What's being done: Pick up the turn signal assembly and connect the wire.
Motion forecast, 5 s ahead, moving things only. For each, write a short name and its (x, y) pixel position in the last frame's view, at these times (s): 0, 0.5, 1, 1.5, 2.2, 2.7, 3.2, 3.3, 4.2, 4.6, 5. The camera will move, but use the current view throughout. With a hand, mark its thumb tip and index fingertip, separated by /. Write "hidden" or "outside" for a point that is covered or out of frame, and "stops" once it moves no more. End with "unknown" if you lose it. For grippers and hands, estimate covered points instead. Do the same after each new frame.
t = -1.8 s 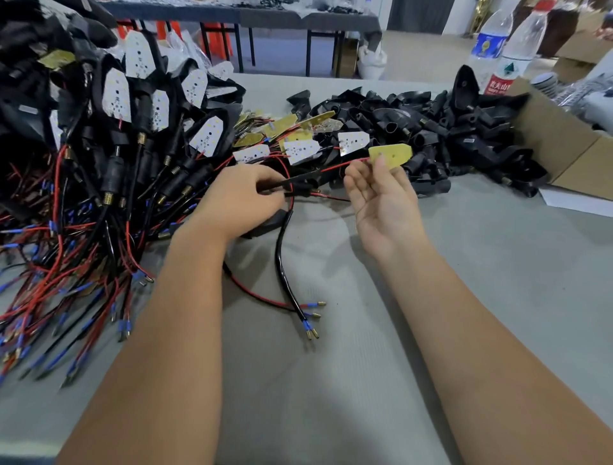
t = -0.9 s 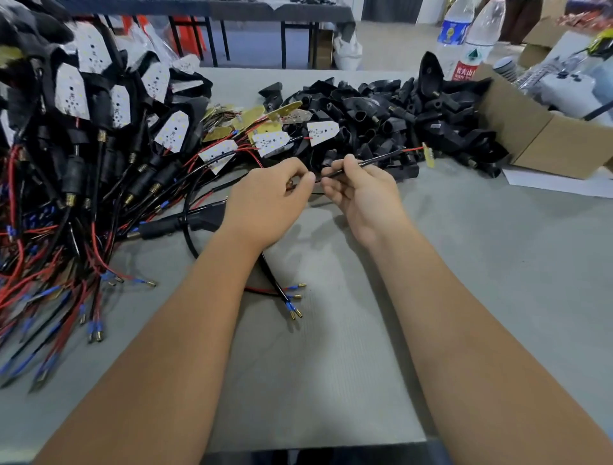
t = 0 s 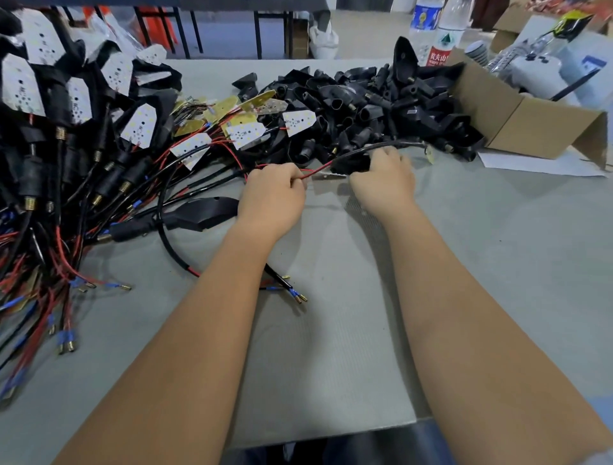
LED board with red and black cable: (428, 153) (424, 146) (439, 157) (446, 160) (459, 171) (453, 166) (452, 162) (451, 162) (438, 162) (425, 166) (399, 161)
black turn signal housing: (356, 165) (315, 172) (313, 165) (295, 156) (258, 134) (291, 139) (301, 147) (301, 146) (304, 152) stops
left hand: (291, 179)/(304, 186) (300, 162)/(320, 160) (303, 172)/(312, 163) (289, 167)/(299, 162) (271, 157)/(281, 169) (282, 159)/(282, 153) (293, 163)/(277, 127) (291, 161)/(271, 136) (272, 147)/(278, 149) (280, 141)/(299, 139) (252, 142)/(275, 139)
right hand: (361, 180)/(362, 172) (309, 182)/(311, 177) (325, 142)/(313, 151) (309, 152)/(304, 152) (340, 149)/(330, 147) (323, 148)/(310, 150) (328, 154)/(327, 156) (323, 150)/(322, 156) (334, 138)/(322, 148) (308, 154)/(306, 161) (348, 141)/(342, 146)

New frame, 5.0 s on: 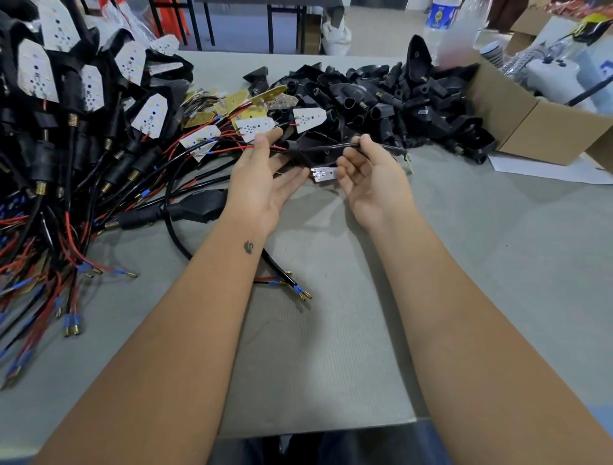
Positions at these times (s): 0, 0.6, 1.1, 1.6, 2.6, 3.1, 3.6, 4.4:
LED board with red and black cable: (407, 160) (405, 122) (371, 148) (334, 149) (311, 201) (339, 225) (352, 246) (349, 293)
black turn signal housing: (314, 150) (312, 151) (309, 144) (305, 151) (312, 200) (327, 228) (341, 251) (335, 303)
left hand: (262, 136)/(284, 134) (282, 144)/(297, 145) (270, 140)/(289, 137) (276, 142)/(292, 145) (298, 146)/(317, 170) (308, 147)/(325, 179) (225, 132)/(244, 136) (264, 162)/(282, 143)
right hand: (357, 138)/(351, 143) (321, 150)/(316, 147) (319, 152)/(323, 142) (336, 152)/(331, 156) (321, 136)/(305, 167) (327, 151)/(317, 166) (295, 190)/(295, 204) (350, 169)/(359, 120)

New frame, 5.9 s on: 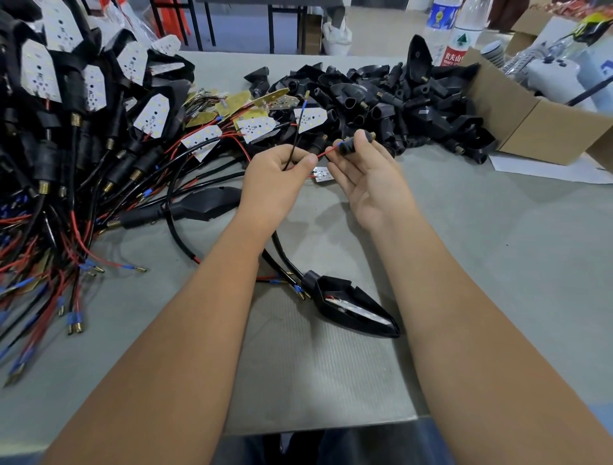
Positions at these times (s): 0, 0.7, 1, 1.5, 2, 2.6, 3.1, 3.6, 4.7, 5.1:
LED board with red and black cable: (356, 310) (358, 310) (356, 311) (359, 310) (361, 312) (356, 312) (368, 322) (358, 341) (382, 310) (383, 310)
black turn signal housing: (352, 307) (352, 306) (351, 307) (352, 306) (354, 310) (354, 310) (358, 317) (350, 329) (374, 306) (374, 305)
black rubber stem with brass thread: (348, 146) (359, 144) (352, 145) (342, 145) (322, 152) (310, 153) (314, 170) (324, 158) (331, 152) (335, 151)
left hand: (312, 156)/(317, 165) (310, 152)/(313, 164) (310, 151)/(312, 160) (313, 152)/(317, 165) (301, 151)/(305, 172) (287, 149)/(296, 169) (291, 153)/(305, 143) (266, 144)/(274, 133) (293, 151)/(299, 153) (296, 156)/(303, 156)
right hand: (354, 133)/(349, 140) (362, 134)/(351, 137) (353, 135)/(352, 142) (334, 138)/(341, 150) (342, 139)/(329, 136) (321, 148)/(324, 137) (328, 157)/(322, 149) (344, 155)/(342, 148) (351, 152)/(350, 146) (355, 151)/(353, 145)

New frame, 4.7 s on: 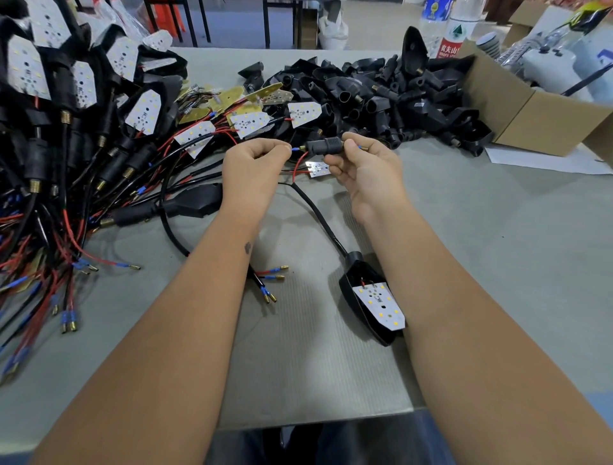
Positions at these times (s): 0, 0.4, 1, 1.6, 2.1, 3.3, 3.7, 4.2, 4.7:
LED board with red and black cable: (379, 305) (380, 305) (382, 309) (383, 311) (384, 323) (383, 312) (378, 300) (342, 289) (343, 294)
black turn signal housing: (371, 300) (371, 300) (372, 302) (373, 303) (372, 309) (372, 310) (367, 310) (331, 303) (328, 301)
black rubber stem with brass thread: (326, 146) (330, 145) (325, 146) (319, 148) (317, 146) (322, 144) (342, 142) (318, 153) (329, 150)
left hand: (287, 145)/(293, 147) (290, 151)/(297, 150) (293, 148)/(299, 146) (296, 152)/(303, 153) (297, 152)/(304, 151) (303, 152)/(308, 152) (306, 157)/(317, 156) (277, 125)/(306, 145) (304, 159)/(313, 165)
right hand: (346, 146)/(344, 139) (350, 145)/(348, 139) (346, 144)/(343, 138) (341, 145)/(337, 138) (326, 147)/(336, 133) (329, 140)/(329, 138) (348, 133)/(349, 128) (320, 139)/(321, 148) (339, 123)/(340, 148)

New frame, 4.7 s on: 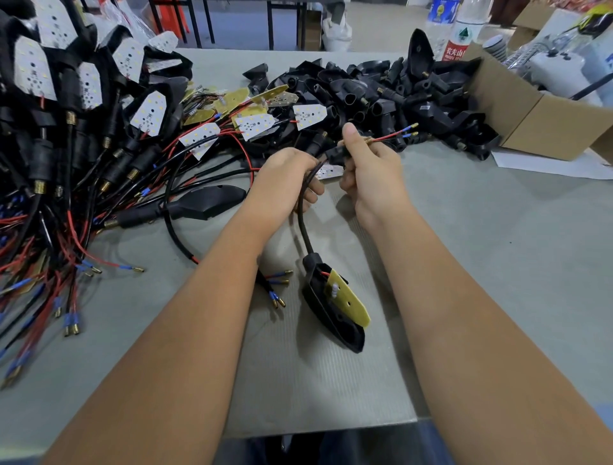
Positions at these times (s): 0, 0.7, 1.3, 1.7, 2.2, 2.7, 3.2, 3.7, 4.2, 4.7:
LED board with red and black cable: (348, 298) (297, 269) (306, 266) (301, 271) (295, 239) (298, 206) (314, 222) (308, 207) (326, 160) (315, 148)
black turn signal housing: (332, 306) (300, 279) (304, 279) (301, 281) (288, 249) (295, 219) (301, 231) (290, 213) (319, 162) (312, 158)
black rubber stem with brass thread: (334, 153) (337, 157) (314, 165) (329, 158) (320, 165) (311, 161) (308, 160) (320, 147) (377, 143) (369, 141)
left hand: (310, 162)/(318, 168) (312, 168)/(322, 174) (296, 148)/(305, 158) (315, 148)/(322, 177) (313, 153)/(318, 183) (307, 150)/(317, 183) (271, 139)/(290, 164) (281, 133)/(286, 146) (323, 161)/(319, 164) (301, 143)/(306, 152)
right hand: (345, 127)/(345, 151) (340, 134)/(339, 151) (315, 145)/(320, 164) (349, 137)/(331, 145) (388, 136)/(372, 136) (364, 134)/(358, 139) (298, 175)/(287, 158) (300, 172)/(304, 139) (346, 144)/(371, 136) (341, 139)/(354, 140)

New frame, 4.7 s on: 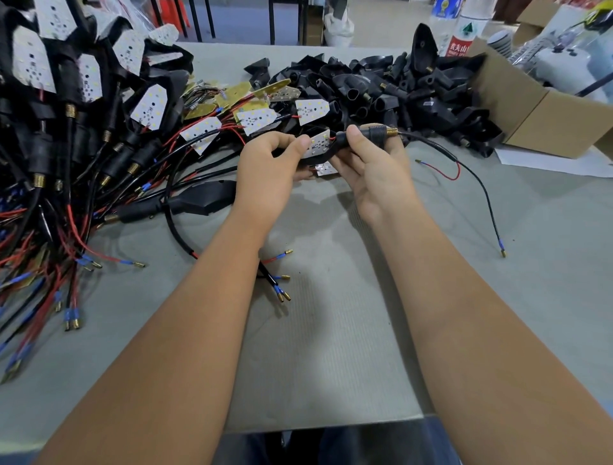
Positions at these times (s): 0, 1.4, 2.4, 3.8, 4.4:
LED board with red and black cable: (317, 144) (185, 122) hidden hidden hidden
black turn signal housing: (314, 153) (212, 138) hidden hidden hidden
black rubber stem with brass thread: (373, 136) (248, 147) hidden hidden hidden
LED board with red and black cable: (257, 120) (257, 120) (257, 120) (368, 128) (431, 119)
left hand: (304, 138)/(308, 147) (215, 116)/(210, 128) outside/(22, 8) (302, 143)/(309, 116) (300, 132)/(290, 166)
right hand: (344, 135)/(357, 135) (259, 143)/(249, 137) (130, 153)/(89, 117) (307, 140)/(291, 139) (337, 128)/(322, 132)

